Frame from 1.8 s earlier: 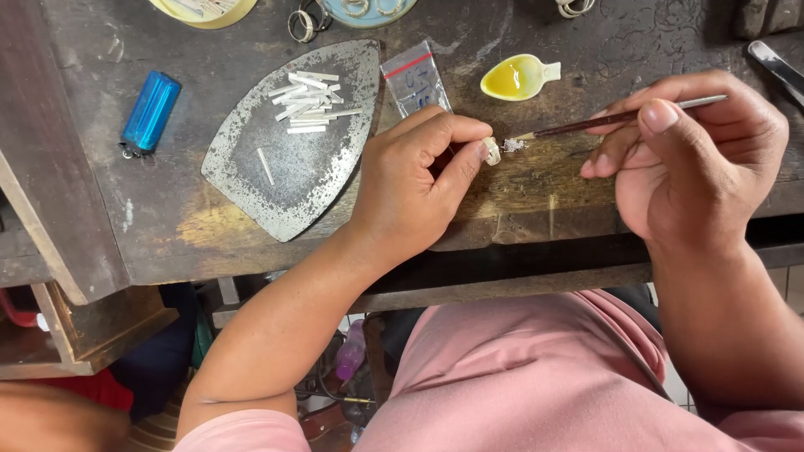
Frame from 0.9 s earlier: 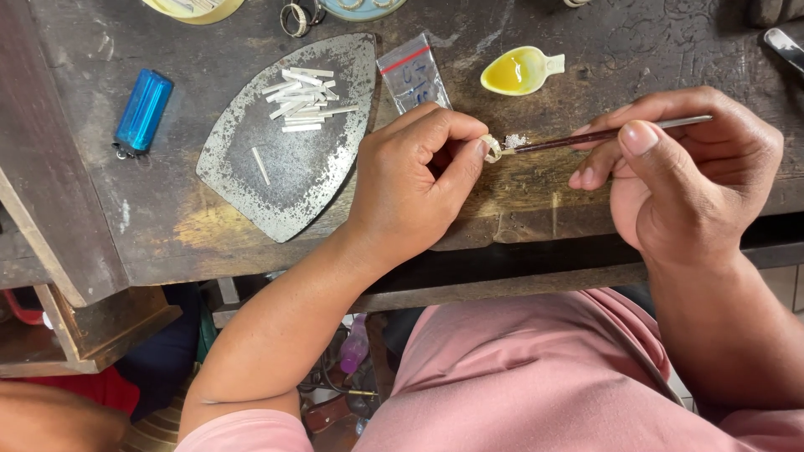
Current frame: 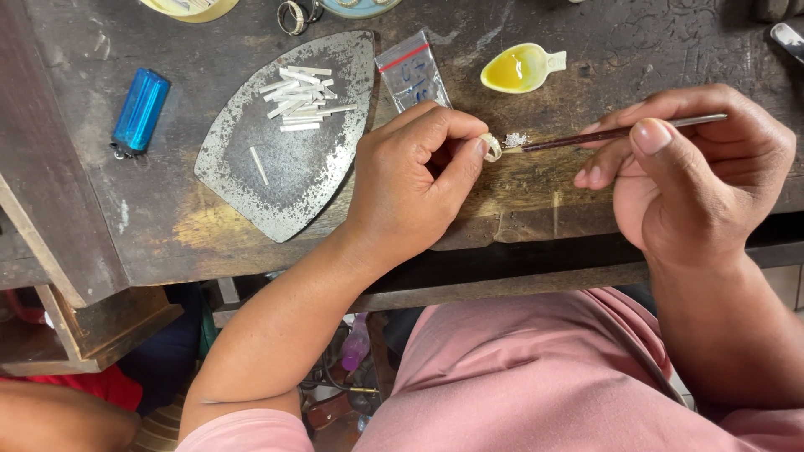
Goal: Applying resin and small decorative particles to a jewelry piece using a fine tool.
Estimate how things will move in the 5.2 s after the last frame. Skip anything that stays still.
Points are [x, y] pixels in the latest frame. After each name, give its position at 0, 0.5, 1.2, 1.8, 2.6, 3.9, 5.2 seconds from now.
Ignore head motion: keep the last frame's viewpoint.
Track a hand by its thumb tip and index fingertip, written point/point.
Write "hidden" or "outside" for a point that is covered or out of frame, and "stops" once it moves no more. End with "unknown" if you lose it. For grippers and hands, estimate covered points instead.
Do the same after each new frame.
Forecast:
silver patterned ring: [490, 147] [495, 153] [499, 135] [492, 125] [496, 153] [493, 127] [483, 133]
thin brown-handled paintbrush: [616, 133] [631, 125] [637, 115] [633, 113] [659, 112] [611, 88] [632, 17]
left hand: [476, 137]/[481, 147] [490, 145]/[497, 132] [496, 142]/[493, 139] [487, 137]/[485, 123] [492, 164]/[487, 156] [485, 135]/[485, 132] [474, 131]/[480, 121]
right hand: [638, 125]/[636, 126] [665, 114]/[655, 119] [672, 102]/[649, 107] [668, 103]/[653, 110] [693, 103]/[680, 100] [647, 75]/[625, 78] outside/[640, 9]

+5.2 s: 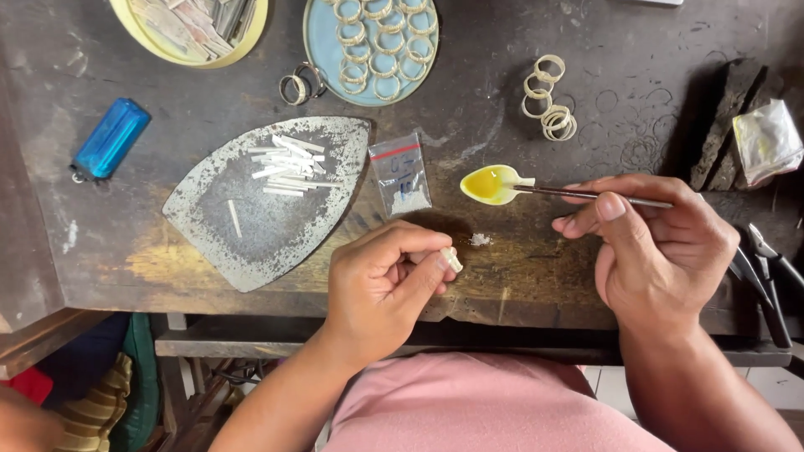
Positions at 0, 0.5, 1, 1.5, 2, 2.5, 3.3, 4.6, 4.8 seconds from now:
silver patterned ring: [451, 260] [450, 259] [451, 258] [458, 265] [464, 264] [465, 262] [461, 265] [460, 273] [460, 273]
thin brown-handled paintbrush: [587, 195] [579, 192] [576, 195] [588, 260] [571, 270] [569, 271] [572, 248] [555, 272] [555, 272]
left hand: [444, 255]/[450, 250] [442, 251]/[447, 248] [436, 250]/[445, 253] [451, 261]/[444, 274] [455, 260]/[447, 277] [455, 258]/[450, 275] [451, 257]/[459, 252] [453, 265]/[458, 263] [453, 266]/[458, 264]
right hand: [604, 191]/[594, 186] [596, 195]/[596, 188] [594, 194]/[589, 189] [609, 266]/[603, 252] [593, 276]/[586, 258] [591, 280]/[583, 261] [583, 241]/[581, 240] [575, 276]/[561, 261] [576, 275]/[563, 260]

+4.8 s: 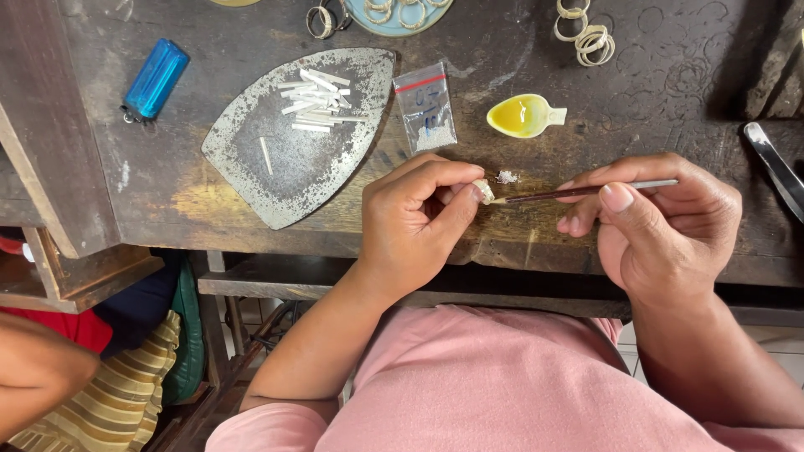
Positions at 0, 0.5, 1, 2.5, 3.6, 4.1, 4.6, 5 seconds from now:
silver patterned ring: [484, 191] [484, 190] [485, 193] [486, 192] [465, 208] [466, 215] [468, 206] [473, 204]
thin brown-handled paintbrush: [584, 191] [586, 191] [594, 194] [591, 194] [601, 227] [555, 252] [578, 230] [663, 225]
left hand: [476, 184]/[481, 180] [477, 184]/[483, 179] [472, 188]/[476, 194] [474, 185]/[477, 195] [464, 207]/[468, 195] [465, 207]/[468, 199] [465, 202]/[470, 193] [464, 198]/[474, 191]
right hand: [607, 189]/[594, 180] [610, 188]/[598, 182] [618, 200]/[610, 182] [610, 201]/[607, 182] [618, 231]/[612, 218] [563, 278]/[540, 275] [601, 257]/[572, 259] [658, 232]/[654, 213]

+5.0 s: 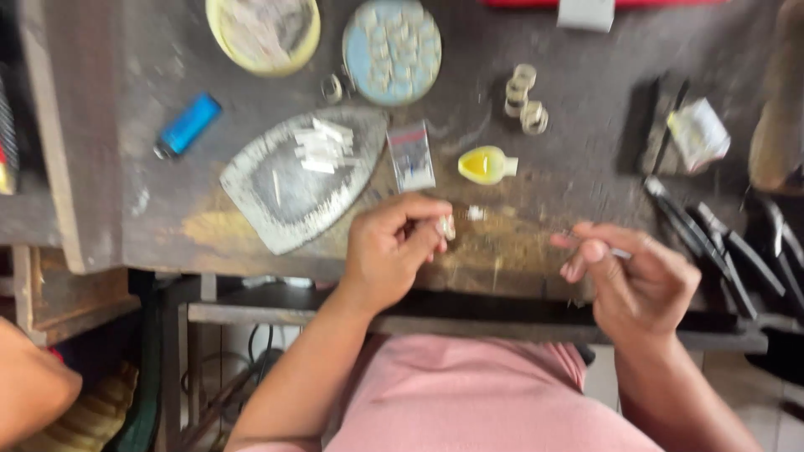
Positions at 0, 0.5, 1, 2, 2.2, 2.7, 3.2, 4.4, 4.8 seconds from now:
silver patterned ring: [447, 227] [455, 252] [496, 268] [473, 255] [460, 258] [449, 269] [454, 277] [436, 248] [467, 255]
thin brown-handled paintbrush: [590, 244] [513, 233] [509, 245] [465, 220] [451, 225] [442, 242] [450, 244] [427, 220] [453, 223]
left hand: [440, 223]/[448, 216] [450, 242]/[464, 237] [510, 261]/[512, 257] [482, 248]/[484, 240] [468, 250]/[469, 236] [455, 262]/[455, 257] [460, 271]/[463, 265] [441, 242]/[439, 232] [471, 249]/[475, 242]
right hand: [587, 248]/[584, 236] [493, 244]/[521, 236] [527, 220]/[526, 238] [490, 262]/[499, 280] [488, 269]/[483, 282] [503, 288]/[502, 308] [487, 280]/[494, 302] [512, 283]/[516, 294] [489, 259]/[494, 247]

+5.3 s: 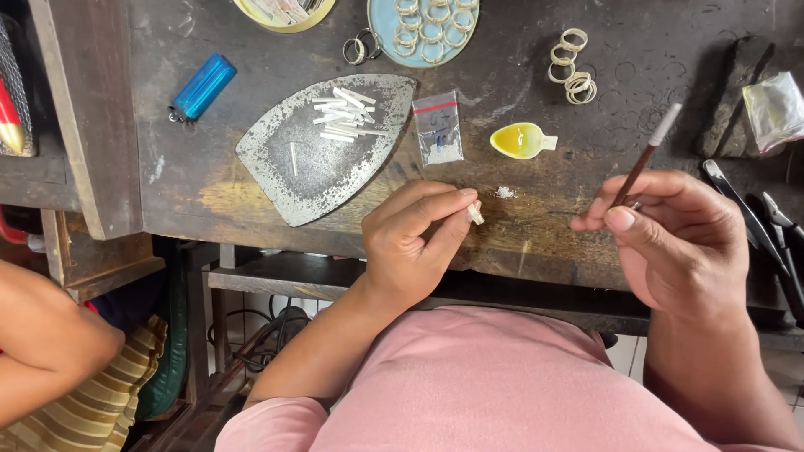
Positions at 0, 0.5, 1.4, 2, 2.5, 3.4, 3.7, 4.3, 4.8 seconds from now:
silver patterned ring: [474, 213] [444, 187] [450, 204] [489, 194] [489, 192] [487, 195] [486, 199] [495, 206] [495, 207]
thin brown-handled paintbrush: [637, 169] [649, 180] [654, 173] [613, 142] [597, 135] [599, 140] [605, 145] [584, 198] [576, 199]
left hand: [468, 204]/[472, 196] [446, 188]/[448, 187] [451, 199]/[450, 197] [483, 202]/[483, 192] [483, 196]/[481, 189] [481, 200]/[480, 194] [480, 203]/[479, 197] [483, 208]/[490, 203] [485, 205]/[490, 204]
right hand: [612, 224]/[614, 189] [598, 198]/[607, 186] [609, 191]/[616, 199] [590, 142]/[604, 138] [590, 137]/[598, 126] [596, 142]/[597, 135] [600, 149]/[604, 134] [590, 201]/[591, 218] [580, 202]/[572, 197]

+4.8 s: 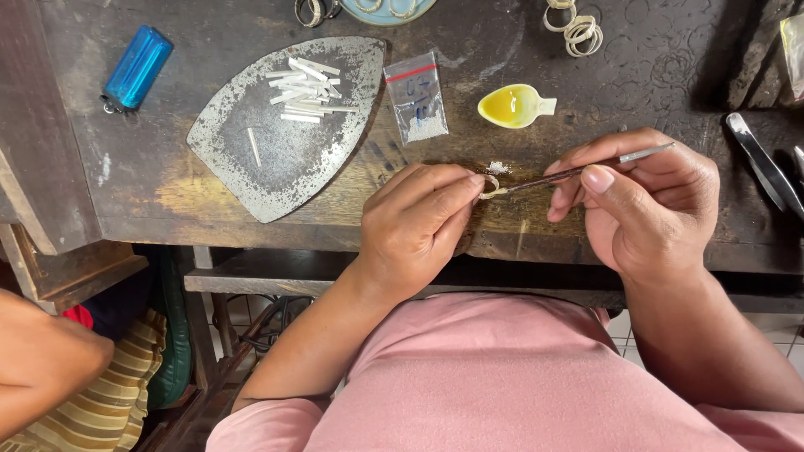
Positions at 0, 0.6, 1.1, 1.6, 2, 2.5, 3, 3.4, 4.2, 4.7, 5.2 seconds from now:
thin brown-handled paintbrush: [580, 169] [591, 167] [583, 170] [590, 169] [643, 159] [591, 160] [610, 161] [594, 169] [593, 169] [593, 179] [594, 178]
right hand: [586, 173]/[576, 166] [593, 175]/[588, 173] [584, 178]/[575, 163] [590, 175]/[581, 163] [645, 166]/[640, 183] [580, 156]/[592, 154] [612, 163]/[619, 153] [596, 169]/[599, 170] [594, 168]/[598, 164] [596, 189]/[602, 168] [598, 190]/[604, 169]

